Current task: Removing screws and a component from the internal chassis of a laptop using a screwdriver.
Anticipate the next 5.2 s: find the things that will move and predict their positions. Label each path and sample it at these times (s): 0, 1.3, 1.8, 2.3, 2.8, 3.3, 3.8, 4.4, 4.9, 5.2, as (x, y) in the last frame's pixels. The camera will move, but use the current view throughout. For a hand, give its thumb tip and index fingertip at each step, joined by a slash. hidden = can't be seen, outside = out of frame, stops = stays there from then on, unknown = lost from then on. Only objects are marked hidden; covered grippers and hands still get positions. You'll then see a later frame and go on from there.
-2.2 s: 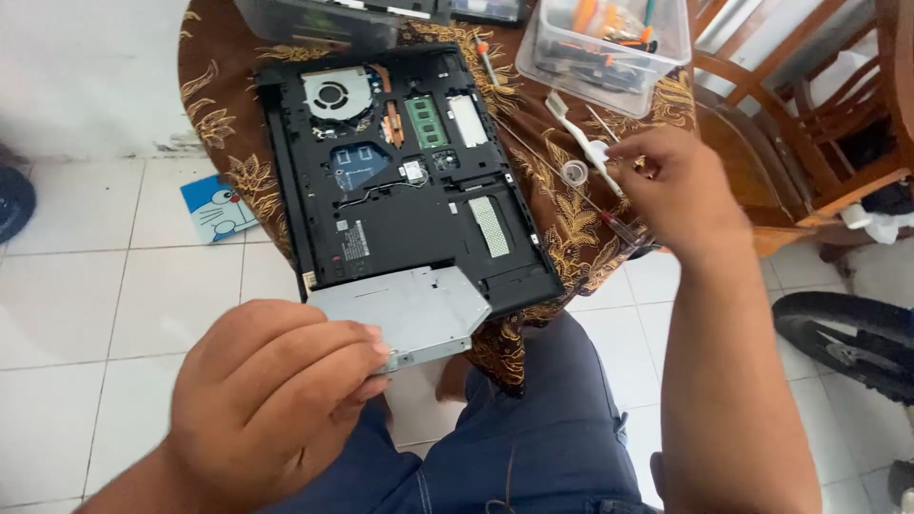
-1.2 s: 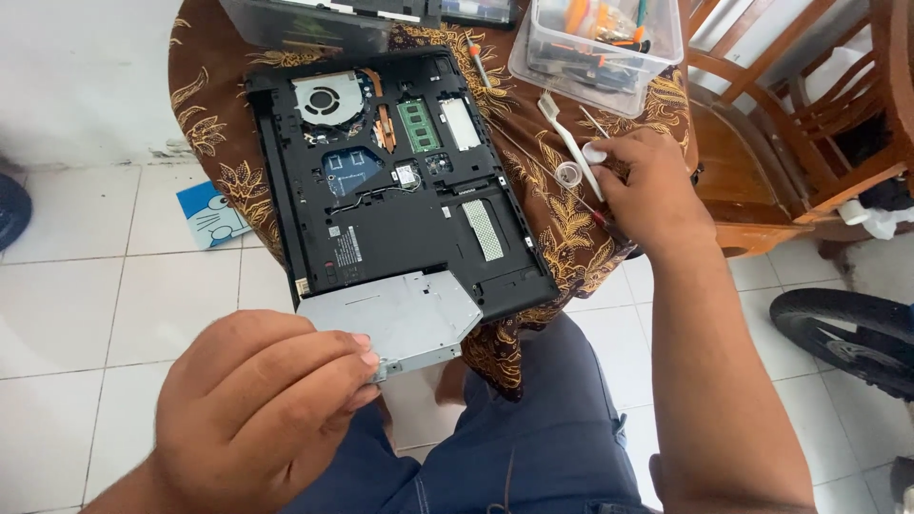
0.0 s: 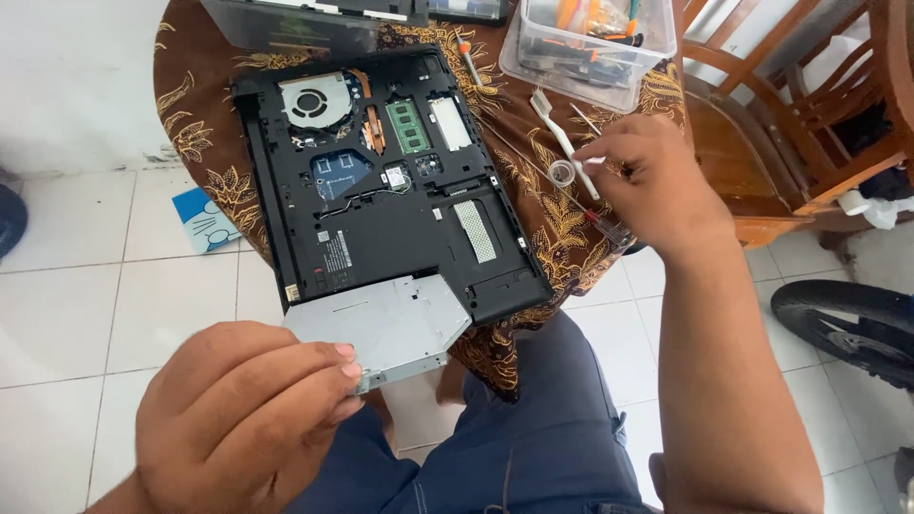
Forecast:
silver optical drive: (376, 330) (373, 320) (375, 322) (375, 321) (369, 311) (371, 313) (374, 314) (366, 319) (328, 348) (310, 365)
small clear screw cup: (561, 173) (573, 240) (579, 196) (556, 193) (550, 196) stops
left hand: (341, 398)/(348, 381) (360, 396)/(352, 372) (350, 393)/(352, 374) (356, 399)/(351, 375) (352, 383)/(346, 363) (355, 385)/(347, 366) (352, 393)/(348, 370) (351, 392)/(358, 366) (326, 411)/(332, 381) (299, 412)/(315, 388)
right hand: (591, 166)/(575, 162) (572, 275)/(600, 258) (576, 227)/(579, 214) (562, 199)/(551, 198) (576, 209)/(551, 199) (565, 208)/(557, 209) (556, 214)/(560, 212) (561, 184)/(562, 180) (564, 207)/(565, 182) (554, 291)/(566, 280)

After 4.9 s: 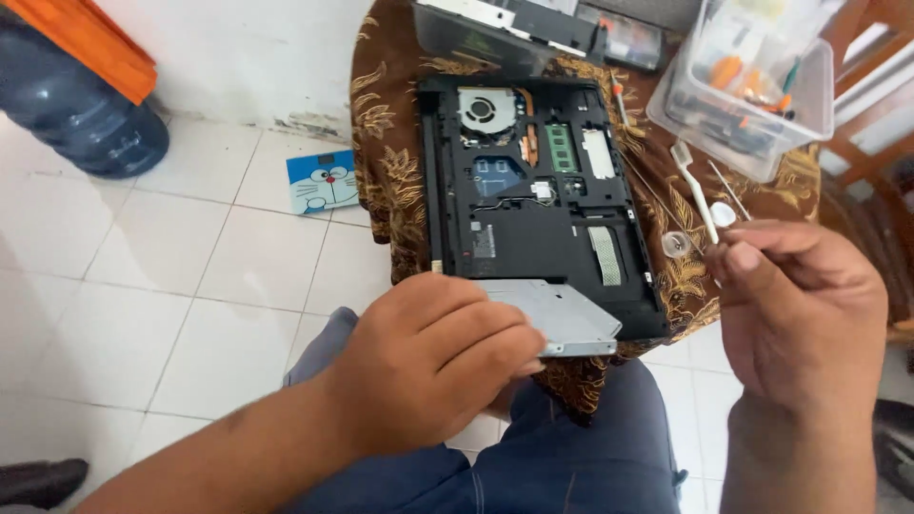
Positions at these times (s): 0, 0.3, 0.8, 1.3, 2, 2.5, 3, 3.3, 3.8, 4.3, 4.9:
silver optical drive: (543, 317) (533, 326) (544, 336) (539, 333) (533, 338) (530, 339) (531, 341) (529, 343) (531, 339) (529, 340) (521, 293)
left hand: (540, 367)/(532, 346) (524, 360)/(522, 347) (527, 360)/(520, 345) (521, 358)/(518, 344) (515, 359)/(517, 345) (514, 370)/(519, 343) (512, 368)/(517, 341) (507, 366)/(515, 343) (513, 363)/(522, 343) (508, 356)/(517, 340) (520, 292)/(516, 275)
right hand: (732, 255)/(741, 234) (725, 325)/(745, 318) (702, 322)/(718, 309) (689, 346)/(698, 329) (568, 350)/(586, 337) (564, 351)/(580, 342) (568, 349)/(588, 339) (570, 351)/(589, 338) (563, 347)/(580, 334) (573, 341)/(583, 325) (547, 288)/(542, 259)

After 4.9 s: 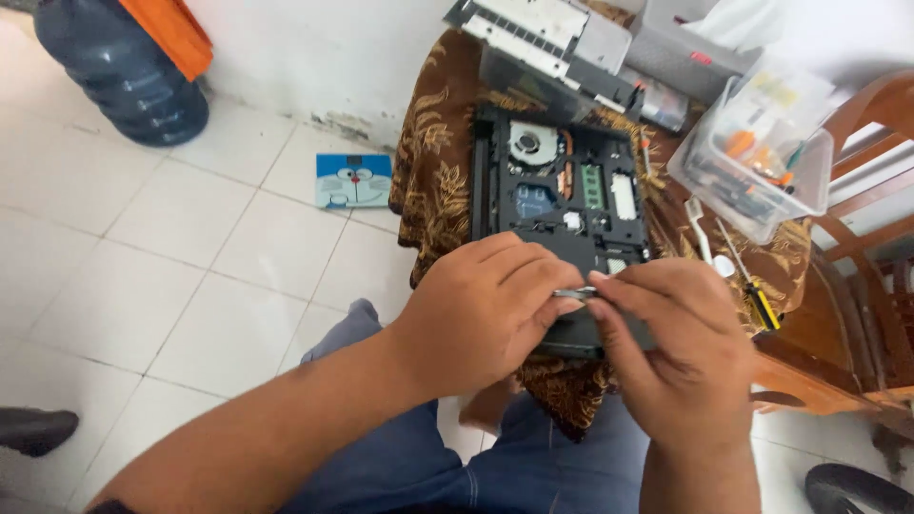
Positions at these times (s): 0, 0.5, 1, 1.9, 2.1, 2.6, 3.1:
silver optical drive: (574, 300) (574, 283) (571, 283) (569, 281) (570, 281) (573, 280) (581, 283)
left hand: (577, 298)/(573, 285) (575, 280)/(570, 269) (571, 276)/(567, 267) stops
right hand: (593, 300)/(593, 276) (589, 286)/(592, 266) (585, 289)/(590, 266) (578, 279)/(591, 264) (578, 278)/(591, 263) (607, 277)/(629, 244) (769, 304)/(787, 294)

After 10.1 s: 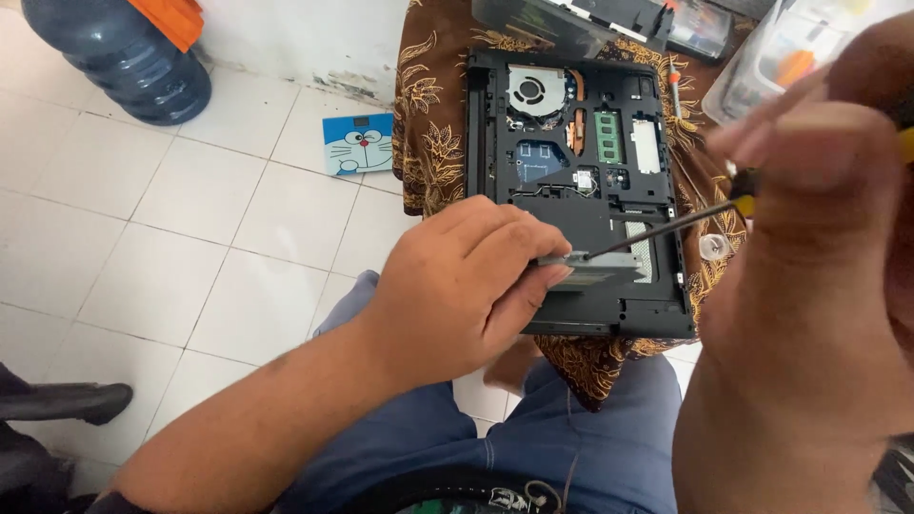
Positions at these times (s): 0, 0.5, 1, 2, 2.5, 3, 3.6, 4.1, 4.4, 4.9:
silver optical drive: (580, 270) (587, 272) (583, 269) (583, 274) (570, 273) (575, 279) (579, 278) (575, 280) (561, 282) (551, 279)
yellow and black screwdriver: (743, 197) (752, 204) (740, 200) (752, 229) (749, 200) (727, 214) (774, 210) (864, 240) (720, 288) (647, 286)
tiny black screw: (586, 257) (590, 264) (587, 262) (584, 266) (581, 268) (587, 276) (589, 275) (582, 277) (580, 279) (573, 271)
left hand: (559, 265)/(554, 258) (564, 274)/(560, 264) (563, 273)/(557, 261) (561, 280)/(559, 263) (560, 284)/(564, 248) (567, 291)/(569, 266) (569, 290)/(566, 271) (559, 288)/(568, 271) (558, 293)/(550, 272) (557, 295)/(543, 266)
right hand: (867, 135)/(842, 107) (881, 163)/outside (821, 165)/outside (824, 208)/(835, 170) (809, 177)/(844, 98) (800, 169)/(838, 95) outside/(842, 141) (899, 220)/(832, 229) (625, 269)/(639, 237) (593, 280)/(588, 268)

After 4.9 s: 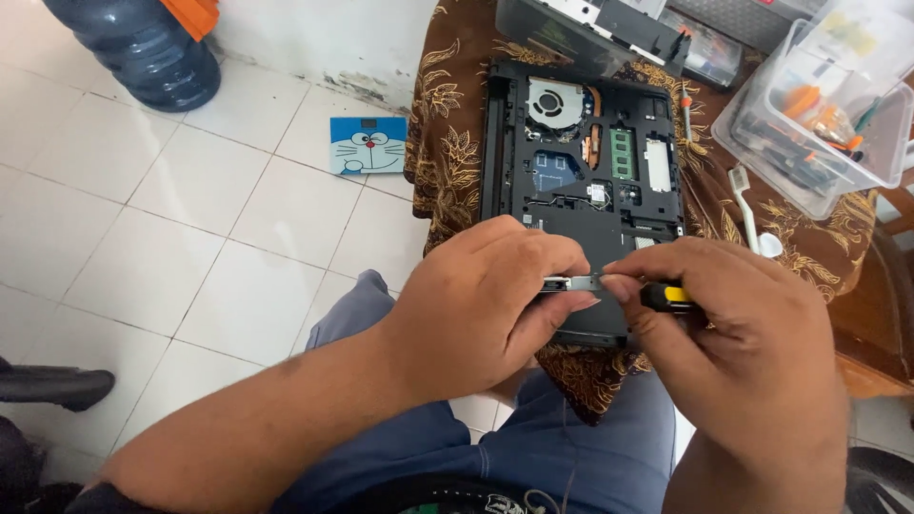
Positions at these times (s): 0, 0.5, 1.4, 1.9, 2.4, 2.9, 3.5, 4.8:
silver optical drive: (580, 284) (578, 286) (583, 285) (582, 286) (583, 288) (597, 291) (630, 328) outside
yellow and black screwdriver: (674, 297) (673, 296) (676, 293) (668, 296) (668, 305) (699, 306) (704, 406) outside
tiny black screw: (600, 278) (597, 282) (601, 278) (599, 276) (600, 284) (612, 288) (650, 351) outside
left hand: (588, 299)/(577, 270) (594, 302)/(588, 265) (592, 299)/(595, 262) (592, 300)/(595, 261) (595, 304)/(595, 265) (592, 301)/(595, 276) (627, 369)/(631, 331) outside
right hand: (620, 288)/(615, 277) (630, 293)/(617, 283) (620, 288)/(617, 277) (613, 291)/(614, 275) (615, 303)/(606, 286) (614, 320)/(629, 277) (669, 359)/(668, 333) outside

